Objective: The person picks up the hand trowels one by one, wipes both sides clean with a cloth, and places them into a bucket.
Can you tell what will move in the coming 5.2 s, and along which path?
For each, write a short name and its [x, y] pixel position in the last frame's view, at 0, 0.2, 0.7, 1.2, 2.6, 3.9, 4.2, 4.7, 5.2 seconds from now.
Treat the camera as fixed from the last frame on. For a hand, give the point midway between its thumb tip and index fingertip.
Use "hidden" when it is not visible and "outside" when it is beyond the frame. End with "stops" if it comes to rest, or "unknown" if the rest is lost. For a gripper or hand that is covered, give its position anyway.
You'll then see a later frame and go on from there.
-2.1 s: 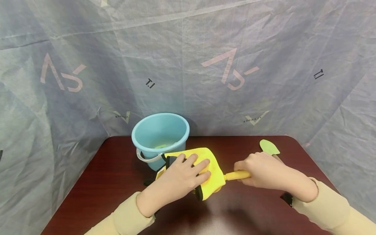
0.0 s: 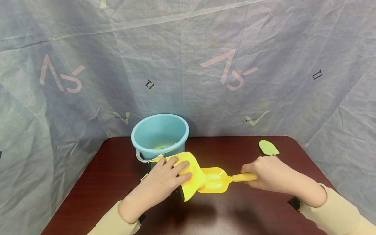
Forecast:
yellow cloth with dark trim: [180, 175] [178, 174] [174, 176] [169, 175] [200, 172] [199, 181] [195, 181] [190, 182] [184, 182]
left hand: [183, 174] [180, 173] [170, 176] [162, 175] [204, 173] [203, 183] [200, 183] [194, 183] [188, 182]

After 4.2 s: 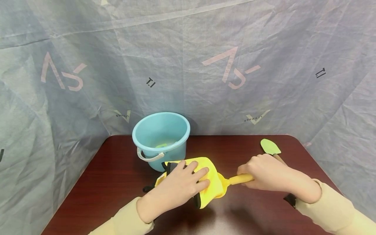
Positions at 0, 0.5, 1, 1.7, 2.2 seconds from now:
yellow cloth with dark trim: [196, 180] [191, 180] [185, 181] [179, 182] [177, 182]
yellow plastic hand trowel: [225, 183] [227, 182] [228, 182] [231, 182] [232, 179]
left hand: [201, 182] [195, 182] [189, 181] [183, 182] [176, 181]

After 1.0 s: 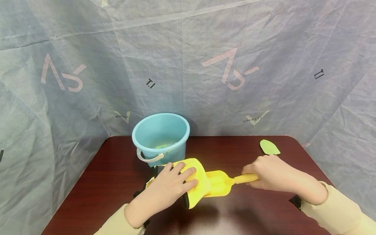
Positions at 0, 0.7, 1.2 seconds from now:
yellow cloth with dark trim: [185, 181] [179, 183] [177, 183]
left hand: [189, 181] [183, 182] [176, 182]

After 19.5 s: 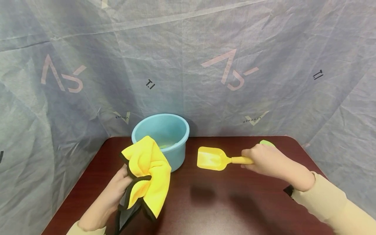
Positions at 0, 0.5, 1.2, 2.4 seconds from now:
yellow cloth with dark trim: hidden [145, 172] [159, 177] [171, 179]
yellow plastic hand trowel: [226, 160] [211, 136] [188, 123] [163, 130]
right hand: [248, 166] [230, 143] [205, 128] [176, 130]

